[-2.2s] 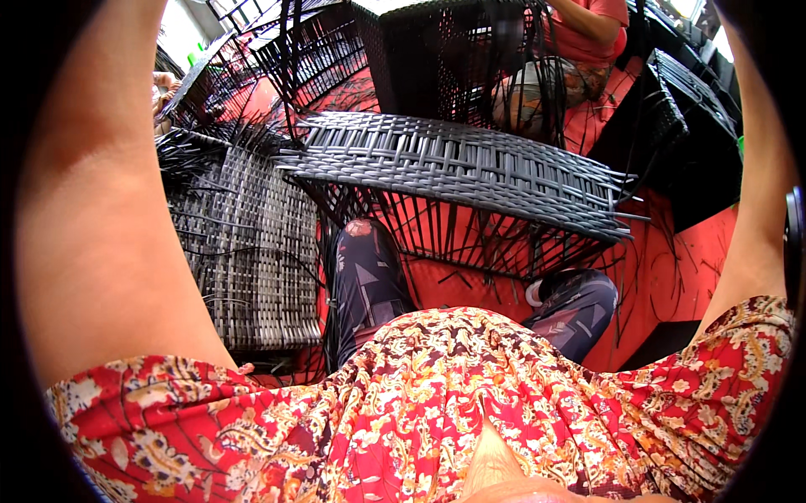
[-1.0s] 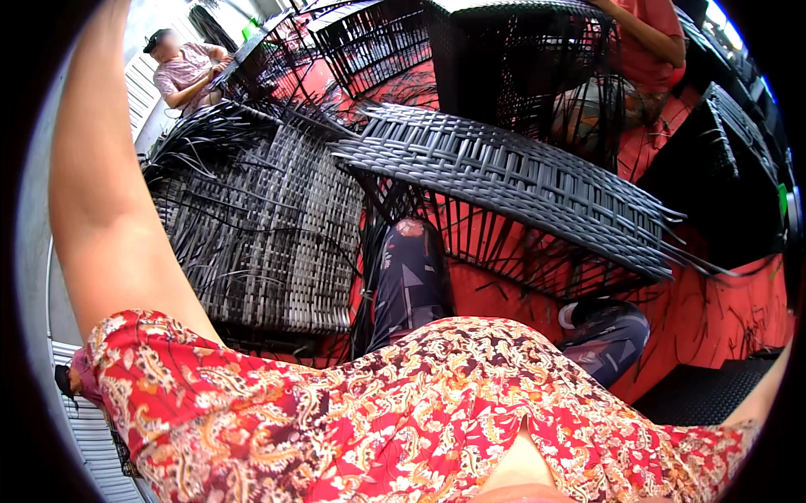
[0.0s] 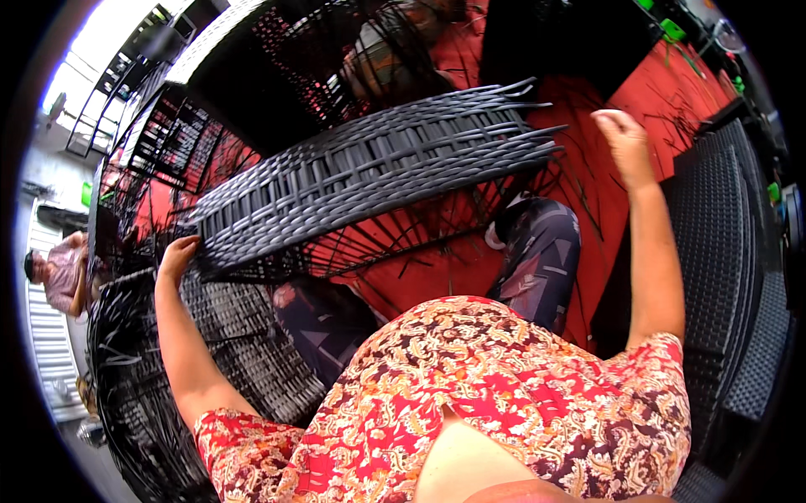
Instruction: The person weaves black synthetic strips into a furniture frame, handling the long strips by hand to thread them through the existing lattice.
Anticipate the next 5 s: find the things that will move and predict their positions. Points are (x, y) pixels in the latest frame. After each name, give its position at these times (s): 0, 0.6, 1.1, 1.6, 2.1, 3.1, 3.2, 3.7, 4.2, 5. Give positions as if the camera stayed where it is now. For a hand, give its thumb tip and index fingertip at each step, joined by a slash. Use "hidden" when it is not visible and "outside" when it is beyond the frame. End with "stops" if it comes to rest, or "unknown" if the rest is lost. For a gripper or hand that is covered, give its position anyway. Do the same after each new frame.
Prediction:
long black synthetic weaving strips: (359, 174) (372, 168) (372, 167) (363, 184) (370, 184) (368, 183) (367, 185) stops
left hand: (194, 245)/(198, 240) (199, 248)/(201, 243) (200, 241)/(201, 241) (191, 226)/(191, 232) (192, 227)/(194, 225) (195, 232)/(197, 233) (195, 234)/(197, 234) (192, 239)/(194, 239) (197, 252)/(198, 250) (194, 255)/(192, 255)
right hand: (604, 118)/(599, 115) (563, 124)/(559, 122) (569, 118)/(571, 124) (551, 106)/(545, 108) (550, 119)/(545, 117) (550, 117)/(547, 117) (550, 117)/(548, 118) (559, 136)/(556, 132) (560, 142)/(559, 143) (553, 136)/(550, 136)

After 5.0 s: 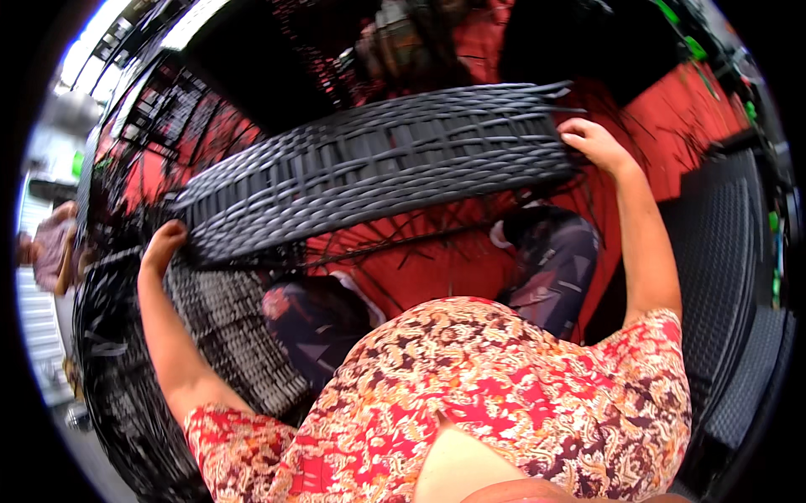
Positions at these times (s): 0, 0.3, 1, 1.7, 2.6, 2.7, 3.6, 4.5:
long black synthetic weaving strips: (368, 169) (373, 166) (328, 165) (297, 162) (319, 167) (319, 168) (310, 165) (308, 173)
left hand: (186, 234)/(183, 234) (186, 233)/(186, 230) (194, 228)/(194, 224) (195, 218)/(196, 217) (209, 208)/(213, 199) (209, 208)/(213, 198) (204, 206)/(208, 198) (201, 203)/(203, 194)
right hand: (567, 137)/(564, 136) (541, 131)/(539, 125) (335, 168)/(333, 158) (311, 175)/(316, 163) (248, 194)/(253, 175) (245, 196)/(251, 180) (240, 186)/(245, 166) (227, 188)/(236, 192)

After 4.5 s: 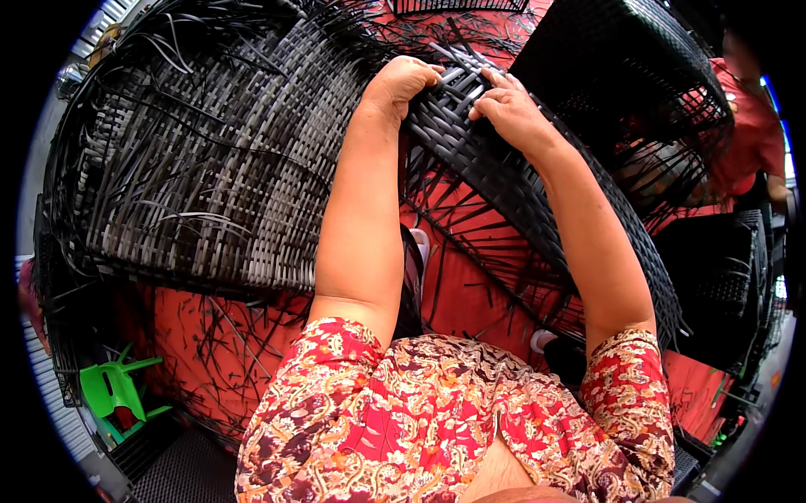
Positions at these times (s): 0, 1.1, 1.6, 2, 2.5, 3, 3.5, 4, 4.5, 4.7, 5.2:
long black synthetic weaving strips: (539, 176) (559, 202) (574, 206) (546, 206) (541, 191) (547, 193) (538, 194) (538, 190) (566, 197) (574, 205) (566, 231)
left hand: (439, 81)/(447, 79) (434, 77)/(426, 68) (424, 82)/(409, 78) (430, 88)/(414, 92) (436, 89)/(423, 85) (442, 90)/(431, 83) (430, 86)/(418, 82) (412, 80)/(415, 83) (462, 82)/(465, 72) (489, 127)/(491, 117) (486, 135)/(490, 124)
right hand: (479, 106)/(470, 112) (580, 162)/(573, 157) (530, 166)/(530, 153) (536, 161)/(536, 155) (521, 137)/(526, 126) (495, 121)/(504, 116) (481, 131)/(490, 122) (485, 120)/(488, 118) (542, 119)/(540, 113) (573, 173)/(571, 169) (552, 194)/(564, 190)

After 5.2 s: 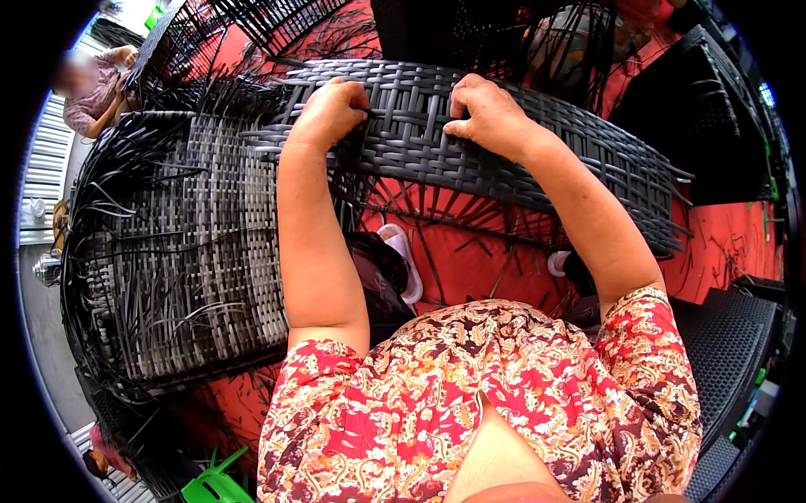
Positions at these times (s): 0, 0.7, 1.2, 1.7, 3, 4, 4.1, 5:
long black synthetic weaving strips: (491, 153) (527, 140) (493, 147) (489, 143) (473, 130) (475, 127) (494, 134) (509, 150)
left hand: (362, 118)/(360, 106) (368, 123)/(363, 111) (424, 120)/(427, 112) (414, 123)/(417, 117) (423, 124)/(425, 119) (418, 107)/(415, 100) (418, 111)/(417, 105) (403, 107)/(404, 98)
right hand: (452, 129)/(463, 117) (451, 140)/(456, 137) (539, 112)/(531, 108) (508, 144)/(515, 138) (498, 133)/(498, 117) (493, 162)/(490, 143) (510, 175)/(507, 159) (651, 191)/(648, 185)

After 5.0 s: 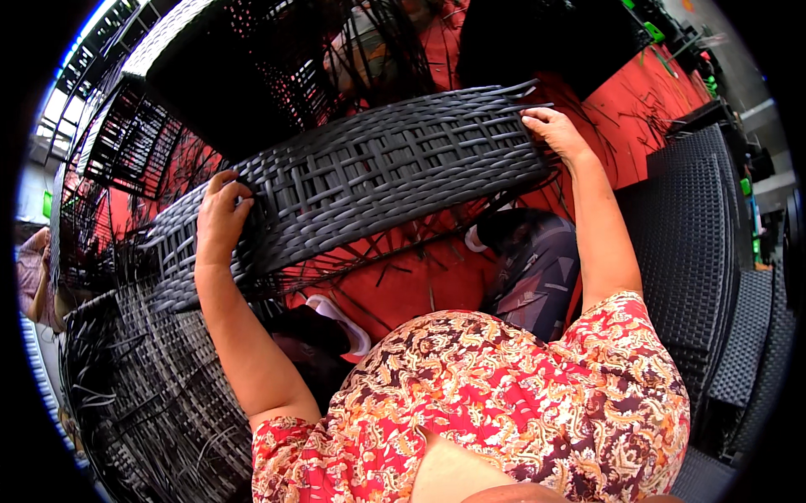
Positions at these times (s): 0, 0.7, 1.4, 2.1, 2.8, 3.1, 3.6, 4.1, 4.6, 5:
long black synthetic weaving strips: (355, 180) (337, 183) (315, 193) (270, 198) (265, 194) (275, 207) (262, 210) (319, 191) (389, 164) (384, 162)
left hand: (248, 202)/(244, 194) (315, 183)/(295, 143) (271, 184)/(259, 151) (196, 196)/(190, 190) (219, 205)/(219, 202) (231, 208)/(231, 202) (221, 246)/(205, 235) (231, 270)/(203, 243) (368, 228)/(344, 162) (363, 232)/(340, 168)
right hand: (525, 120)/(521, 117) (415, 146)/(402, 99) (366, 149)/(348, 102) (226, 198)/(207, 166) (181, 205)/(170, 181) (178, 225)/(159, 198) (301, 242)/(270, 185) (342, 254)/(315, 195) (433, 208)/(434, 150) (485, 169)/(486, 137)

